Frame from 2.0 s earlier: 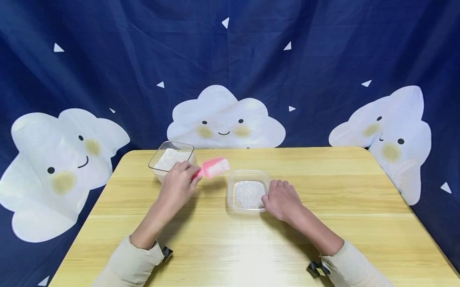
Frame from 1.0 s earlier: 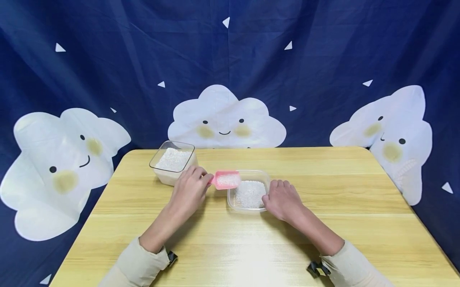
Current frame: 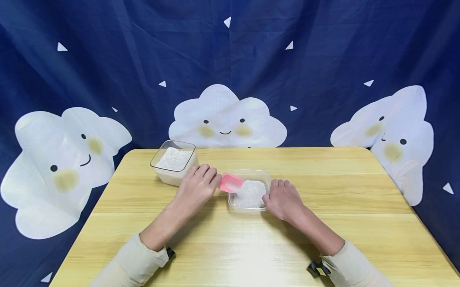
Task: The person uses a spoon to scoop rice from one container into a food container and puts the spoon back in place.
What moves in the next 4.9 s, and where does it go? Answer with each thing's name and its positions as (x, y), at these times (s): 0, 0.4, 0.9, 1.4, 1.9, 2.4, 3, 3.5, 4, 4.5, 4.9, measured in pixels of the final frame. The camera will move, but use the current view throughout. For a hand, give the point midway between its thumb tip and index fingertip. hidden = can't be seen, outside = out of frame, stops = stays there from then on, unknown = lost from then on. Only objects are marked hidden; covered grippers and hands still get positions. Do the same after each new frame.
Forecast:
pink plastic scoop: (228, 183) (229, 180) (220, 169) (203, 158) (187, 151) (175, 151) (164, 157) (163, 159) (167, 161) stops
left hand: (214, 176) (215, 174) (204, 164) (185, 154) (167, 150) (156, 149) (146, 154) (147, 154) (152, 158) (154, 163) (156, 161)

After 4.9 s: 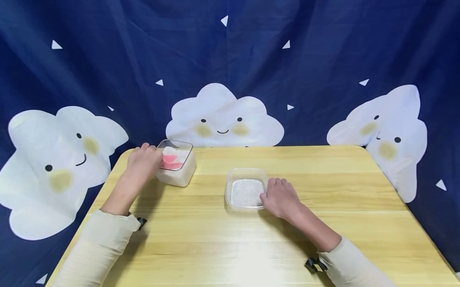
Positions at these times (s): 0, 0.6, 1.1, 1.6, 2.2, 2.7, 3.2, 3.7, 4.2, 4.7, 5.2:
pink plastic scoop: (168, 161) (168, 158) (167, 156) (166, 156) (166, 155) (169, 156) (179, 159) (194, 163) (203, 169) (213, 173) (217, 174)
left hand: (153, 160) (158, 163) (152, 162) (150, 162) (152, 162) (154, 163) (164, 166) (179, 169) (187, 175) (198, 177) (202, 177)

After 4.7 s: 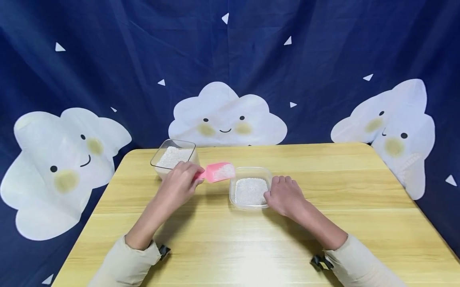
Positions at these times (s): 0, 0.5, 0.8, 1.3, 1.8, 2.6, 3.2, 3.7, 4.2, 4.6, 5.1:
pink plastic scoop: (216, 172) (220, 173) (222, 171) (224, 173) (227, 173) (235, 178) (234, 178) (234, 176) (215, 161) (198, 153) (182, 147)
left hand: (201, 176) (205, 176) (207, 175) (208, 173) (212, 172) (216, 173) (219, 171) (220, 170) (198, 159) (179, 152) (164, 147)

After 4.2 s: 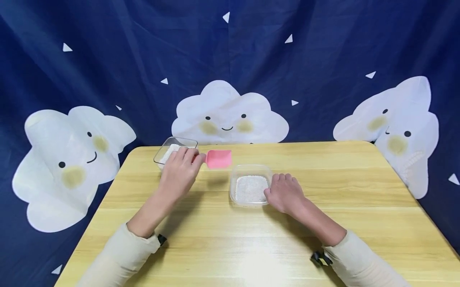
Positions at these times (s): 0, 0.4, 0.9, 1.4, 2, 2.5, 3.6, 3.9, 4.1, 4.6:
pink plastic scoop: (216, 159) (199, 150) (184, 145) (175, 144) (173, 147) (172, 151) (178, 155) stops
left hand: (200, 156) (181, 149) (166, 145) (159, 144) (155, 145) (155, 146) (164, 154) stops

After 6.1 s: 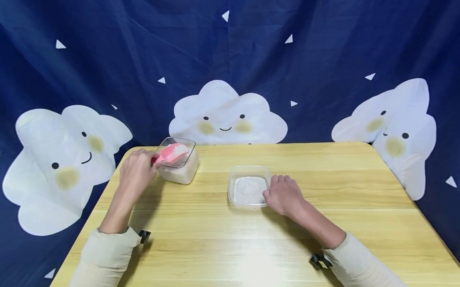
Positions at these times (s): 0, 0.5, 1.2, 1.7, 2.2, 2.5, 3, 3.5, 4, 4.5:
pink plastic scoop: (170, 153) (170, 152) (182, 154) (197, 161) (209, 165) (215, 168) (224, 174) (228, 176) (231, 176) (234, 177)
left hand: (157, 160) (158, 160) (169, 162) (184, 167) (194, 171) (201, 174) (210, 178) (214, 176) (218, 176) (220, 176)

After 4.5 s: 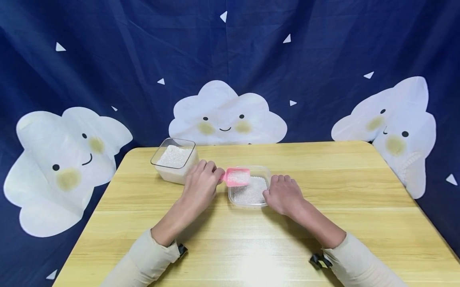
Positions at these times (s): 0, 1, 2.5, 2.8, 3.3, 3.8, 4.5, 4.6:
pink plastic scoop: (234, 177) (235, 178) (217, 159) (205, 149) (191, 145) (181, 144) (173, 148) (173, 148)
left hand: (220, 176) (220, 173) (199, 155) (185, 148) (172, 145) (162, 145) (155, 147) (154, 148)

